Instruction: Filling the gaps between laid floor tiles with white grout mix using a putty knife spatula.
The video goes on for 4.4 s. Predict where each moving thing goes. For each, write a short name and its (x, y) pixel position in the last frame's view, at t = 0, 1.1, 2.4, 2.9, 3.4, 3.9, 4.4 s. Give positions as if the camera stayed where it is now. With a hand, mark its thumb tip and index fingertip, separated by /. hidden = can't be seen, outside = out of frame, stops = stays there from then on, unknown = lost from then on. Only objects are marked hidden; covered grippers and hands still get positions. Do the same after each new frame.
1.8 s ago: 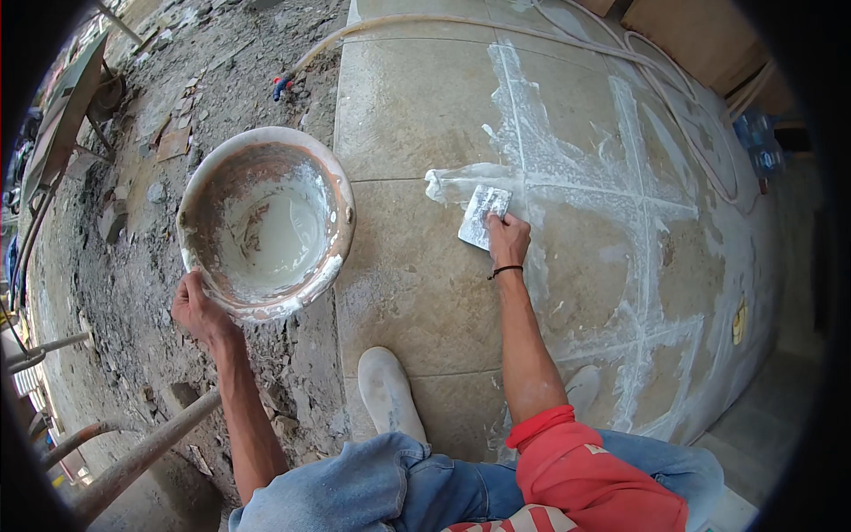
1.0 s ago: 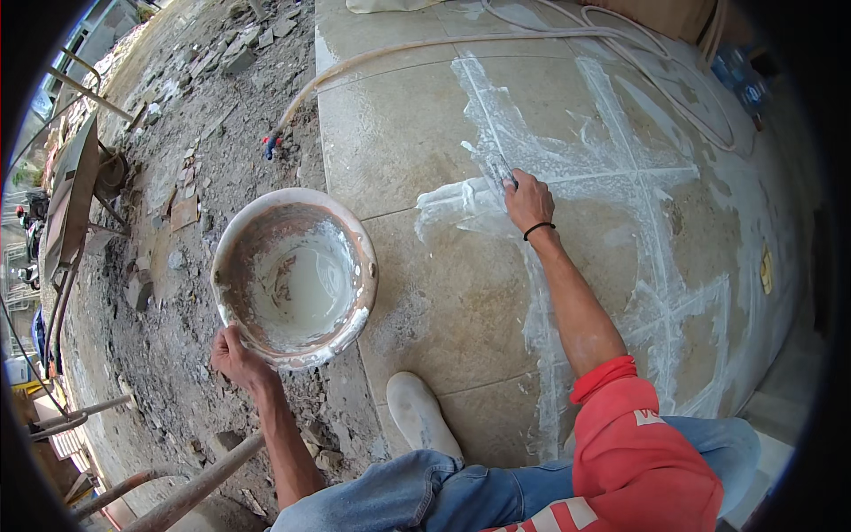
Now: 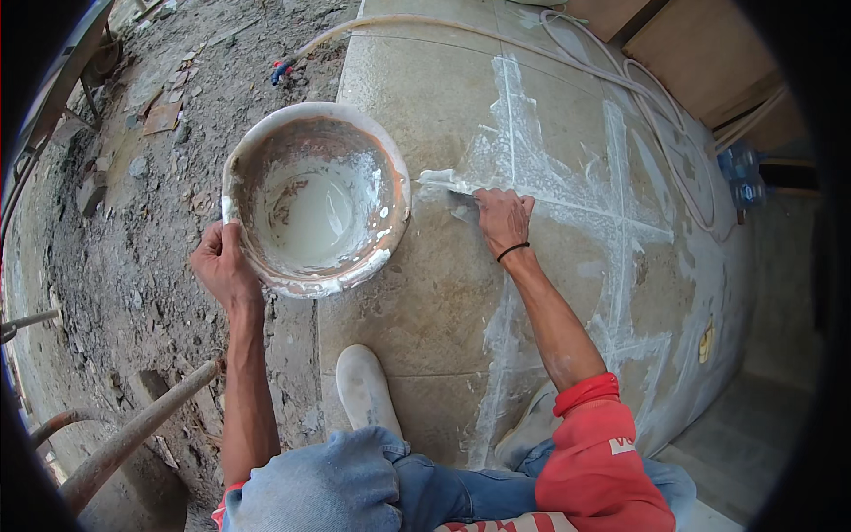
round grout-stained plastic bucket: (316, 199) (326, 66) (351, 75) (354, 68) (305, 79) (223, 101) (210, 156)
wide putty knife spatula: (463, 197) (609, 334) (494, 300) (510, 253) (504, 236) (488, 200) (448, 196)
left hand: (231, 221)/(240, 239) (213, 57)/(220, 56) (260, 43)/(261, 53) (270, 40)/(277, 59) (219, 72)/(231, 84) (132, 122)/(148, 132) (124, 174)/(140, 181)
right hand: (489, 199)/(483, 194) (605, 343)/(610, 336) (500, 304)/(492, 307) (514, 257)/(512, 260) (512, 237)/(510, 239) (487, 199)/(485, 200) (453, 195)/(450, 195)

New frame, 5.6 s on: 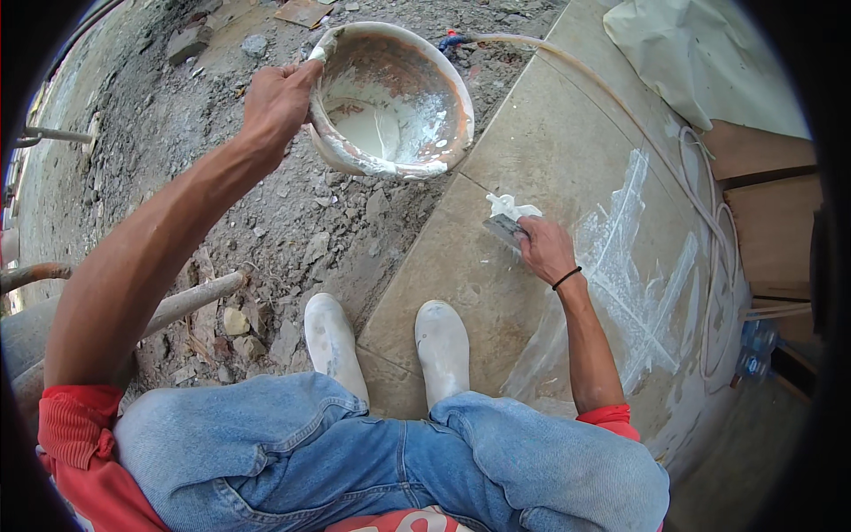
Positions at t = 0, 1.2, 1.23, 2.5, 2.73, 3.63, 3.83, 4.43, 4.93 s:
round grout-stained plastic bucket: (390, 101) (391, 104) (393, 103) (261, 43) (268, 66) (295, 70) (299, 65) (309, 74) (303, 73)
wide putty knife spatula: (505, 231) (519, 207) (519, 205) (500, 202) (489, 182) (484, 166) (547, 200) (475, 186) (526, 234)
left hand: (316, 66)/(319, 86) (320, 71)/(324, 90) (322, 70)/(326, 89) (192, 41)/(198, 55) (198, 53)/(203, 68) (224, 53)/(228, 66) (223, 50)/(228, 64) (236, 53)/(240, 69) (233, 52)/(237, 67)
right hand: (521, 233)/(523, 229) (525, 205)/(529, 208) (525, 205)/(528, 207) (519, 202)/(520, 199) (503, 193)/(504, 190) (507, 176)/(507, 176) (549, 194)/(552, 192) (484, 190)/(488, 191) (539, 232)/(542, 236)

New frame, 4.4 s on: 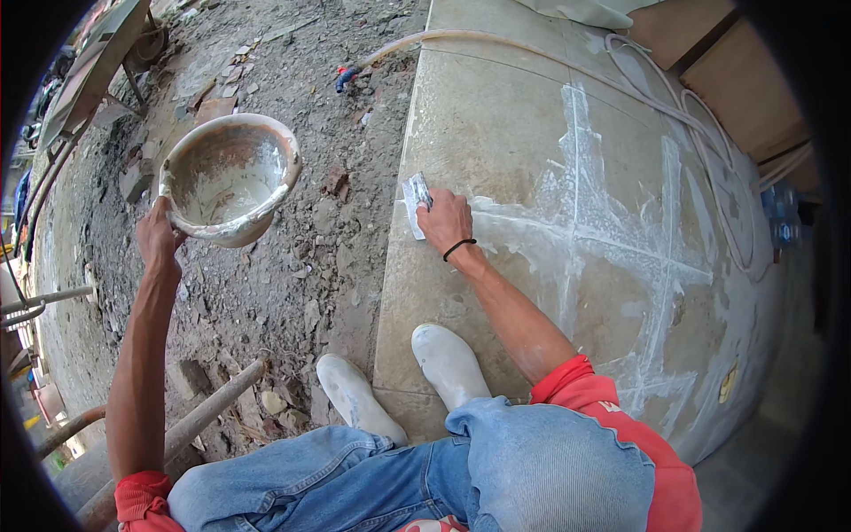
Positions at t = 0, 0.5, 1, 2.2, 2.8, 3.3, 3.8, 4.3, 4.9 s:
round grout-stained plastic bucket: (230, 180) (226, 181) (234, 179) (248, 175) (253, 178) (258, 176) (263, 168) (262, 182) (253, 165)
wide putty knife spatula: (418, 205) (487, 226) (466, 195) (524, 225) (547, 232) (547, 154) (563, 254) (574, 243) (557, 293)
left hand: (164, 194)/(176, 203) (162, 193)/(173, 201) (170, 187)/(182, 198) (181, 185)/(191, 197) (186, 184)/(195, 194) (188, 181)/(197, 190) (194, 173)/(202, 183) (191, 186)/(200, 194) (180, 177)/(187, 184)
right hand: (426, 206)/(433, 204) (497, 219)/(504, 221) (475, 189)/(481, 187) (520, 224)/(527, 228) (551, 232)/(556, 236) (563, 160)/(559, 159) (585, 262)/(575, 251) (585, 256)/(577, 243) (581, 300)/(575, 288)

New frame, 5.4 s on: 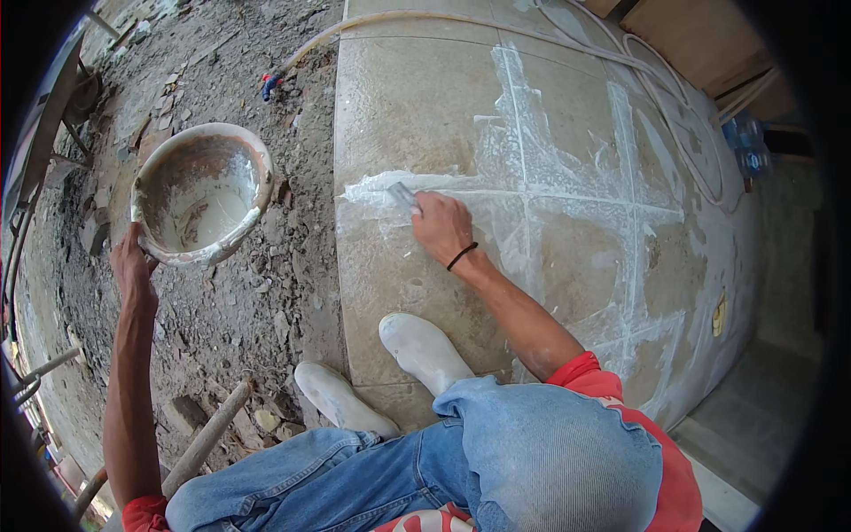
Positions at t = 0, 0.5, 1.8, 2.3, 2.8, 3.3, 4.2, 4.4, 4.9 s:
round grout-stained plastic bucket: (202, 194) (173, 184) (173, 212) (184, 214) (181, 219) (178, 133) (582, 82) (584, 99) (537, 134)
wide putty knife spatula: (404, 198) (529, 221) (515, 209) (464, 205) (478, 160) (509, 295) (673, 381) (620, 359) (523, 334)
left hand: (135, 219)/(147, 224) (109, 223)/(116, 225) (114, 240)/(123, 245) (122, 239)/(133, 245) (122, 242)/(133, 248) (98, 174)/(107, 177) (535, 23)/(521, 28) (547, 31)/(528, 36) (496, 56)/(465, 53)
right hand: (429, 209)/(434, 206) (543, 233)/(539, 222) (516, 206)/(522, 207) (478, 204)/(486, 202) (503, 164)/(493, 160) (531, 295)/(518, 292) (669, 394)/(671, 387) (621, 374)/(625, 366) (531, 352)/(532, 344)

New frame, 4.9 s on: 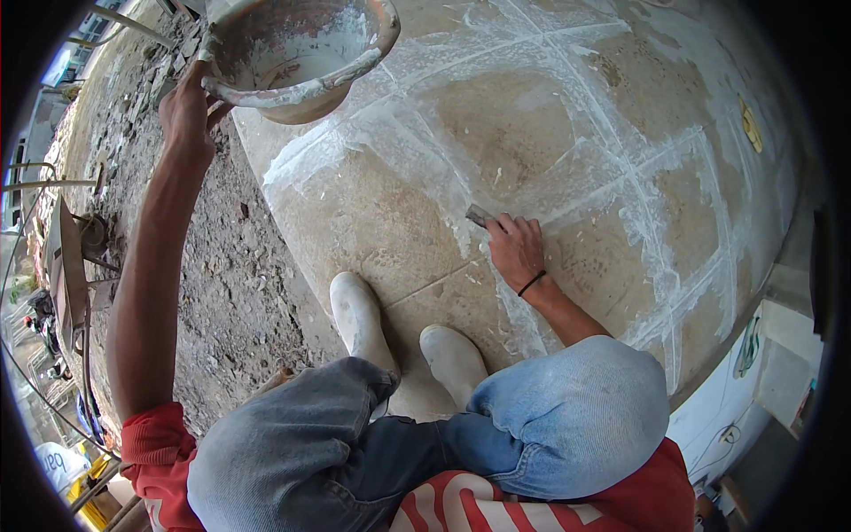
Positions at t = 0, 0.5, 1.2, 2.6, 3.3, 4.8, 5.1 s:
round grout-stained plastic bucket: (299, 53) (185, 215) (192, 320) (261, 311) (285, 293) (272, 293) (271, 293)
wide putty knife spatula: (480, 217) (500, 222) (373, 304) (261, 277) (303, 269) (275, 275) (286, 276)
left hand: (202, 62)/(208, 68) (79, 252)/(92, 239) (126, 380)/(133, 368) (233, 329)/(243, 330) (256, 309)/(256, 296) (239, 313)/(244, 319) (241, 312)/(244, 325)
right hand: (500, 232)/(498, 224) (505, 219)/(514, 222) (390, 295)/(402, 293) (284, 271)/(274, 268) (307, 280)/(305, 275) (286, 273)/(274, 273) (304, 279)/(301, 277)

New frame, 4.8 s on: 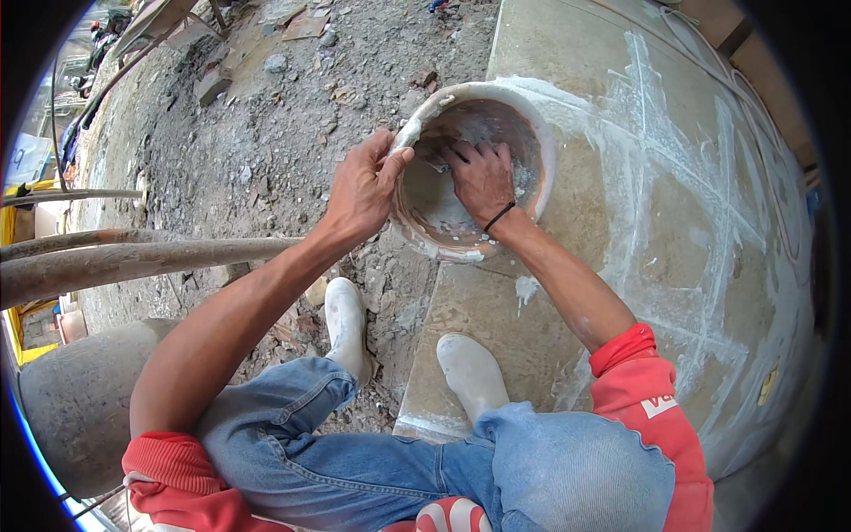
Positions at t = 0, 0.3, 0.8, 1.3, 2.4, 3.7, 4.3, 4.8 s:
round grout-stained plastic bucket: (471, 172) (477, 172) (497, 168) (486, 167) (421, 131) (364, 177) (360, 171) (351, 147)
wide putty knife spatula: (444, 156) (441, 166) (473, 175) (515, 188) (520, 280) (455, 245) (534, 248) (426, 279)
left hand: (411, 152)/(399, 163) (421, 153)/(401, 169) (455, 158)/(443, 151) (435, 137)/(417, 153) (349, 113)/(359, 132) (292, 176)/(306, 194) (283, 176)/(297, 189) (256, 154)/(268, 157)
right hand: (459, 166)/(445, 154) (459, 185)/(452, 180) (447, 187)/(448, 183) (524, 199)/(516, 198) (523, 285)/(525, 285) (474, 252)/(476, 247) (540, 250)/(543, 251) (441, 285)/(449, 285)

